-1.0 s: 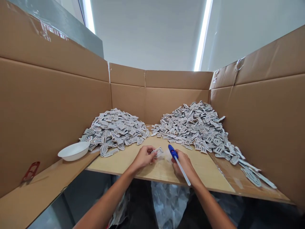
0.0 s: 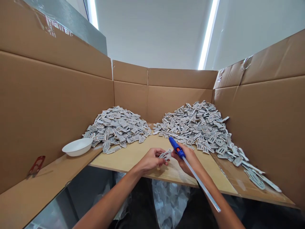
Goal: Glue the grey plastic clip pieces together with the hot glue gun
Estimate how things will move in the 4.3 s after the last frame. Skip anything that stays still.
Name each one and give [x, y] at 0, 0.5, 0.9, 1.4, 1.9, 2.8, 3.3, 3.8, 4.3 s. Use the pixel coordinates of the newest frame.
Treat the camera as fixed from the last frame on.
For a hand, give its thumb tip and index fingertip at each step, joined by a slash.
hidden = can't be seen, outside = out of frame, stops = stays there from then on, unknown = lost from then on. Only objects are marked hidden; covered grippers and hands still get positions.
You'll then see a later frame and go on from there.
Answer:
left hand: [168, 163]/[169, 157] [170, 165]/[172, 158] [169, 160]/[171, 158] [172, 157]/[172, 154] [170, 156]/[171, 153] [167, 157]/[170, 152] [168, 155]/[169, 150] [167, 155]/[170, 149] [169, 153]/[170, 149]

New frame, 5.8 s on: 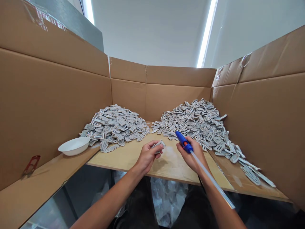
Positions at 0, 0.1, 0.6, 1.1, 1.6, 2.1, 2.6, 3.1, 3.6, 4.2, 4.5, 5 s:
blue hot glue gun: [184, 142] [184, 143] [183, 143] [182, 145] [181, 147] [181, 147] [180, 146] [175, 150] [185, 143] [229, 135] [205, 136] [188, 143]
grey plastic clip: [159, 146] [159, 146] [160, 146] [158, 146] [160, 145] [162, 145] [161, 145] [159, 144] [159, 144] [155, 139] [162, 141] [167, 147]
left hand: [167, 146]/[163, 145] [167, 146]/[164, 146] [168, 147]/[165, 148] [165, 148]/[161, 147] [166, 145]/[162, 150] [167, 145]/[163, 150] [167, 145]/[163, 150] [166, 144]/[163, 150] [164, 144]/[164, 147] [162, 141]/[156, 142] [168, 145]/[163, 147] [174, 150]/[168, 153]

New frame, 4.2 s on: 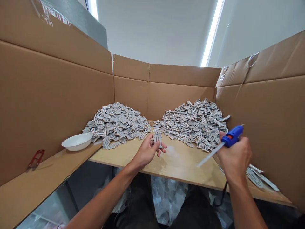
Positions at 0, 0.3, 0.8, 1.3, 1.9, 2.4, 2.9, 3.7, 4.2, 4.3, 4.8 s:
blue hot glue gun: [233, 136] [209, 137] [191, 143] [195, 141] [203, 141] [192, 143] [201, 141] [192, 142] [191, 143] [192, 143] [208, 141]
grey plastic clip: [157, 138] [164, 140] [169, 146] [169, 146] [170, 147] stops
left hand: [165, 140]/[158, 140] [170, 144]/[165, 146] [176, 149]/[170, 152] [176, 148]/[170, 151] [178, 150]/[172, 153] [178, 150]/[172, 153] stops
right hand: [220, 132]/[229, 137] [193, 134]/[194, 136] [175, 143]/[182, 147] [179, 138]/[180, 142] [185, 136]/[190, 143] [175, 143]/[180, 146] [184, 140]/[189, 143] [175, 145]/[180, 149] [175, 144]/[182, 146] [176, 144]/[182, 146] [189, 135]/[195, 140]

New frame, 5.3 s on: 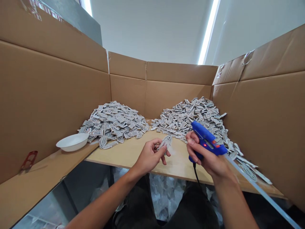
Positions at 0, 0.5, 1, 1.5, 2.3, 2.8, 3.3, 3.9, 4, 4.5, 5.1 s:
blue hot glue gun: [207, 140] [201, 142] [185, 145] [184, 144] [184, 144] [182, 146] [172, 148] [188, 141] [187, 141] [185, 142] [181, 142]
grey plastic clip: [165, 143] [160, 142] [160, 144] [160, 145] [160, 144] [158, 143] [153, 139] [138, 143] [136, 148] hidden hidden
left hand: [171, 146]/[167, 150] [163, 139]/[160, 141] [165, 140]/[161, 142] [165, 141]/[161, 142] [165, 139]/[160, 143] [162, 138]/[159, 143] [157, 137]/[154, 140] [137, 144]/[137, 144] [134, 149]/[134, 151] [128, 127]/[115, 118] [148, 141]/[149, 137]
right hand: [187, 140]/[195, 144] [202, 145]/[185, 148] [184, 148]/[177, 149] [181, 148]/[178, 150] [176, 145]/[181, 156] [171, 146]/[176, 156] [163, 151]/[171, 149] [178, 141]/[185, 146] [177, 141]/[184, 146] [175, 142]/[184, 149] [176, 145]/[178, 147]

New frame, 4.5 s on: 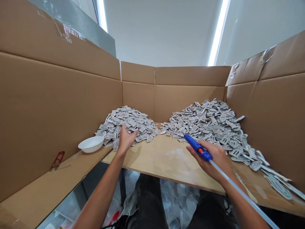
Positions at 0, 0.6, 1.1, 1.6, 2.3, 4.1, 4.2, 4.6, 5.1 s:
blue hot glue gun: [198, 148] [193, 147] [186, 158] [211, 146] [272, 146] hidden [249, 142] [221, 149] [196, 155]
left hand: [138, 130]/[127, 122] [159, 145]/[159, 141] [158, 150]/[159, 147] [180, 147]/[175, 138] [227, 144]/[211, 128] unknown
right hand: [187, 147]/[197, 155] [188, 151]/[190, 152] [189, 171]/[186, 167] [208, 156]/[207, 155] [251, 147]/[258, 153] unknown

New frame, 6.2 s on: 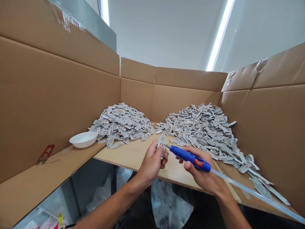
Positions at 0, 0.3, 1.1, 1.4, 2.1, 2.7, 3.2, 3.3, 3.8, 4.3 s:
blue hot glue gun: [191, 158] [188, 157] [187, 156] [185, 156] [201, 150] [216, 145] [227, 147] [221, 151] [200, 160] [200, 160]
grey plastic clip: [162, 144] [164, 144] [162, 144] [161, 143] [164, 143] [168, 144] [168, 149] [167, 150] [169, 154] [169, 155]
left hand: [168, 144]/[164, 147] [171, 148]/[167, 148] [167, 149]/[167, 150] [166, 149]/[165, 148] [168, 143]/[162, 146] [168, 143]/[164, 148] [170, 144]/[166, 149] [170, 145]/[165, 149] [174, 148]/[169, 152] [174, 149]/[170, 152]
right hand: [182, 164]/[177, 159] [178, 159]/[176, 160] [174, 155]/[180, 167] [173, 154]/[178, 166] unknown

